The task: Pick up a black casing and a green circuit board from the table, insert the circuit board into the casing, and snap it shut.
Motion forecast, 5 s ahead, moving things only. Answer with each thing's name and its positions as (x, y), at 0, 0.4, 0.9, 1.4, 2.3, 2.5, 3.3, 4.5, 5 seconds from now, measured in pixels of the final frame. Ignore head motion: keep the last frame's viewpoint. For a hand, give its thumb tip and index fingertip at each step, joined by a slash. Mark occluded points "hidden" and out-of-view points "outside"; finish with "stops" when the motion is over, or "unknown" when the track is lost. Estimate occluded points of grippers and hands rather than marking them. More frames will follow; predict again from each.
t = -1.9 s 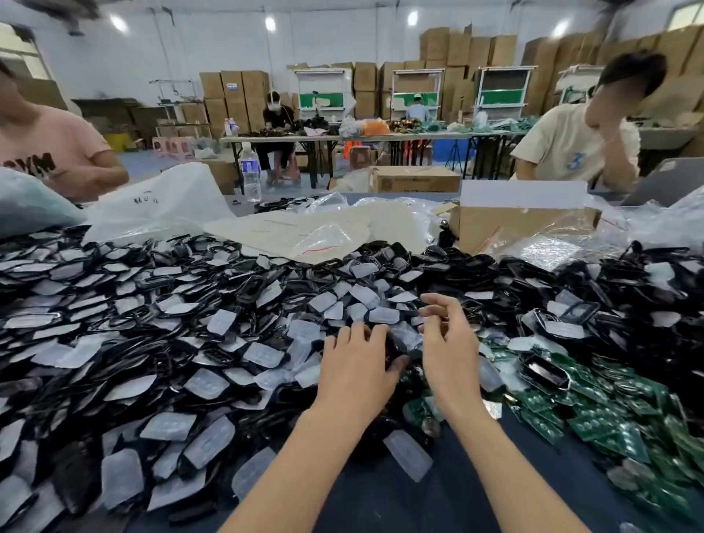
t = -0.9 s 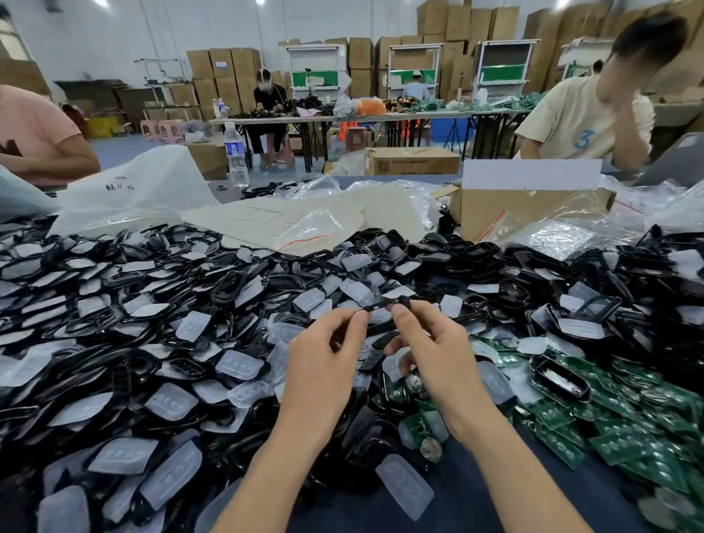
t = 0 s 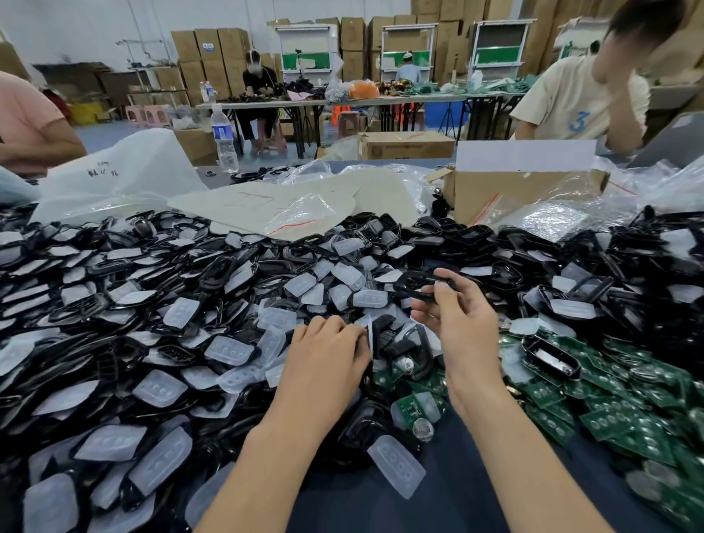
black key fob casing: (424, 286) (392, 291) (390, 291) (374, 303) (373, 310) (409, 293) (437, 280) (444, 280) (393, 305)
black casing back panel: (371, 339) (356, 298) (357, 297) (366, 307) (370, 311) (402, 294) (430, 276) (439, 278) (387, 304)
left hand: (363, 332)/(364, 326) (347, 296)/(351, 277) (349, 298)/(359, 272) (351, 304)/(359, 298) (361, 306)/(362, 294) (364, 306)/(362, 287) (386, 343)/(386, 333) (398, 351)/(398, 345) (355, 312)/(362, 305)
right hand: (440, 284)/(433, 272) (410, 291)/(400, 277) (405, 291)/(396, 275) (386, 297)/(374, 280) (374, 308)/(367, 293) (411, 294)/(410, 286) (436, 281)/(443, 271) (447, 282)/(455, 274) (404, 301)/(397, 289)

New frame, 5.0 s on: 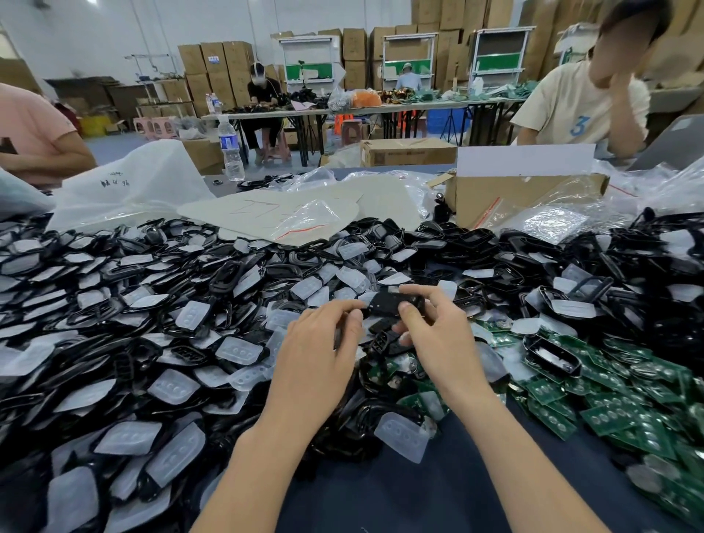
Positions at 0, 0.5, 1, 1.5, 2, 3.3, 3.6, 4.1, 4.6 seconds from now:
black key fob casing: (396, 306) (253, 278) hidden hidden hidden (379, 287) (391, 286) (415, 283) (400, 289)
green circuit board: hidden hidden hidden hidden (535, 337) (341, 290) (348, 290) (362, 289) (376, 304)
left hand: (359, 312)/(366, 306) (143, 317)/(160, 321) (480, 352)/(466, 321) (565, 386)/(562, 328) (520, 359)/(521, 358) (337, 277)/(335, 273) (343, 277)/(338, 273) (355, 279)/(354, 274) (371, 290)/(367, 284)
right hand: (406, 302)/(400, 290) (240, 269)/(230, 254) (481, 263)/(463, 250) (542, 262)/(521, 250) (496, 277)/(500, 270) (391, 291)/(382, 276) (393, 287)/(387, 278) (406, 281)/(408, 276) (390, 294)/(388, 282)

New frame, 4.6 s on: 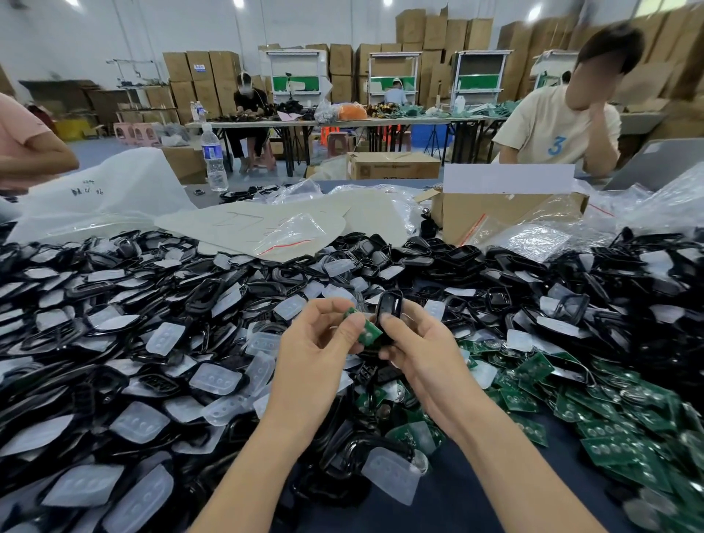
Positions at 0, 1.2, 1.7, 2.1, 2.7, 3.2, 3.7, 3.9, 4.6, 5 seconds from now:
black key fob casing: (389, 311) (355, 315) (353, 316) (352, 315) (354, 314) (354, 312) (352, 314) (353, 315) (349, 324) (207, 353)
green circuit board: (366, 330) (349, 321) (348, 322) (346, 320) (347, 318) (348, 317) (347, 319) (348, 320) (348, 321) (210, 347)
left hand: (360, 315)/(357, 308) (342, 309)/(339, 303) (338, 310)/(337, 304) (337, 309)/(337, 302) (336, 307)/(334, 303) (337, 308)/(335, 302) (338, 305)/(335, 301) (342, 306)/(336, 301) (340, 311)/(340, 302) (191, 339)/(198, 323)
right hand: (380, 316)/(377, 303) (359, 333)/(349, 306) (358, 334)/(348, 306) (357, 333)/(348, 307) (359, 332)/(349, 304) (359, 332)/(351, 304) (355, 330)/(348, 305) (356, 330)/(349, 305) (349, 329)/(346, 318) (197, 355)/(193, 343)

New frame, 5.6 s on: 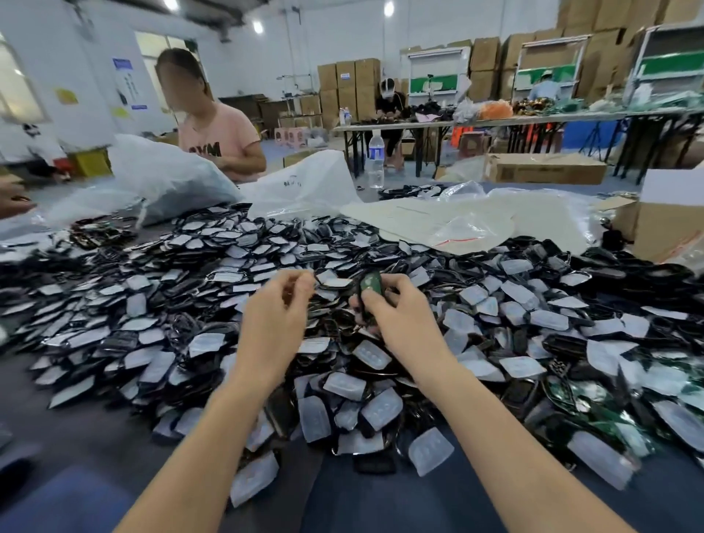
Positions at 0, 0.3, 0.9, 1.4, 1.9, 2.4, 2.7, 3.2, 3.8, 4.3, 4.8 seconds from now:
black key fob casing: (370, 291) (363, 271) (373, 258) (395, 270) (454, 296) (583, 339) (581, 344) (578, 352) (578, 354) hidden hidden
green circuit board: (371, 287) (365, 265) (374, 254) (395, 271) (455, 296) hidden hidden hidden hidden hidden hidden
black cover with gray button pad: hidden hidden (270, 272) (264, 264) (423, 267) (562, 305) (556, 313) (551, 308) (550, 311) (550, 320) (558, 307)
left hand: (308, 271)/(314, 278) (237, 268)/(235, 274) (273, 273)/(265, 267) (264, 267)/(258, 260) (424, 266)/(417, 265) (557, 305)/(569, 298) (539, 306)/(566, 302) (537, 305)/(555, 296) (546, 303)/(561, 300) (533, 304)/(561, 304) (546, 332)/(575, 321)
right hand: (363, 288)/(364, 282) (358, 264)/(364, 253) (369, 252)/(376, 238) (393, 258)/(393, 244) (441, 256)/(428, 266) (571, 299)/(563, 304) (564, 304)/(557, 300) (563, 302)/(553, 303) (561, 304)/(553, 305) (555, 316)/(559, 306) (574, 310)/(576, 307)

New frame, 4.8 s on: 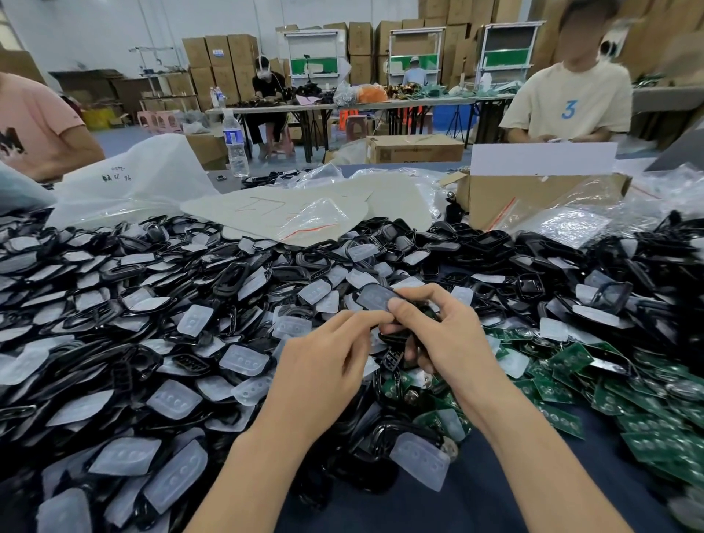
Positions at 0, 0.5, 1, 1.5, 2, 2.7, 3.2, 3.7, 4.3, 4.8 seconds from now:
black key fob casing: hidden hidden hidden hidden (411, 340) (399, 311) (405, 303) (388, 319) (381, 325) (376, 324)
green circuit board: hidden hidden hidden hidden (411, 337) (400, 309) (405, 303) (388, 319) (381, 325) (376, 324)
black cover with gray button pad: (377, 299) (378, 309) (369, 311) (380, 310) (360, 307) (331, 294) (342, 292) (352, 305) stops
left hand: (364, 331)/(390, 314) (330, 313)/(351, 298) (359, 304)/(360, 307) (361, 311)/(370, 315) (359, 308)/(359, 311) (337, 295)/(326, 280) (347, 299)/(341, 284) (365, 316)/(356, 300) (366, 324)/(357, 280) (358, 328)/(350, 271)
right hand: (391, 300)/(394, 296) (390, 306)/(392, 302) (377, 301)/(376, 293) (391, 290)/(373, 292) (411, 275)/(374, 293) (378, 311)/(374, 297) (390, 295)/(378, 299) (376, 315)/(370, 305) (371, 319)/(356, 314) (374, 311)/(355, 304)

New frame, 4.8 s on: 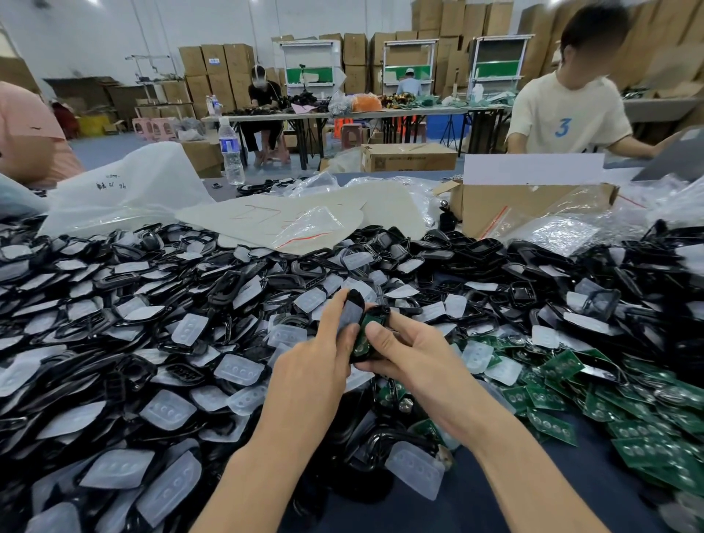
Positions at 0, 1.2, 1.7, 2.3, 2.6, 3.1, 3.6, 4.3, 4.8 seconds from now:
black key fob casing: (371, 333) (374, 323) (380, 323) (376, 320) (390, 307) (385, 310) (380, 303) (378, 307) (375, 311)
black cover with gray button pad: (350, 314) (371, 316) (376, 317) (373, 314) (389, 302) (385, 306) (380, 299) (377, 302) (374, 308)
left hand: (353, 337)/(345, 280) (370, 333)/(367, 323) (372, 335)/(363, 330) (379, 327)/(374, 324) (357, 306)/(372, 321) (353, 307)/(373, 315) (349, 302)/(358, 324) (359, 311)/(360, 314) (362, 319)/(359, 312)
right hand: (368, 320)/(350, 313) (391, 304)/(368, 316) (381, 302)/(372, 322) (381, 304)/(368, 316) (392, 289)/(374, 287) (380, 303)/(369, 282) (406, 288)/(382, 266) (396, 295)/(380, 280) (388, 299)/(384, 292)

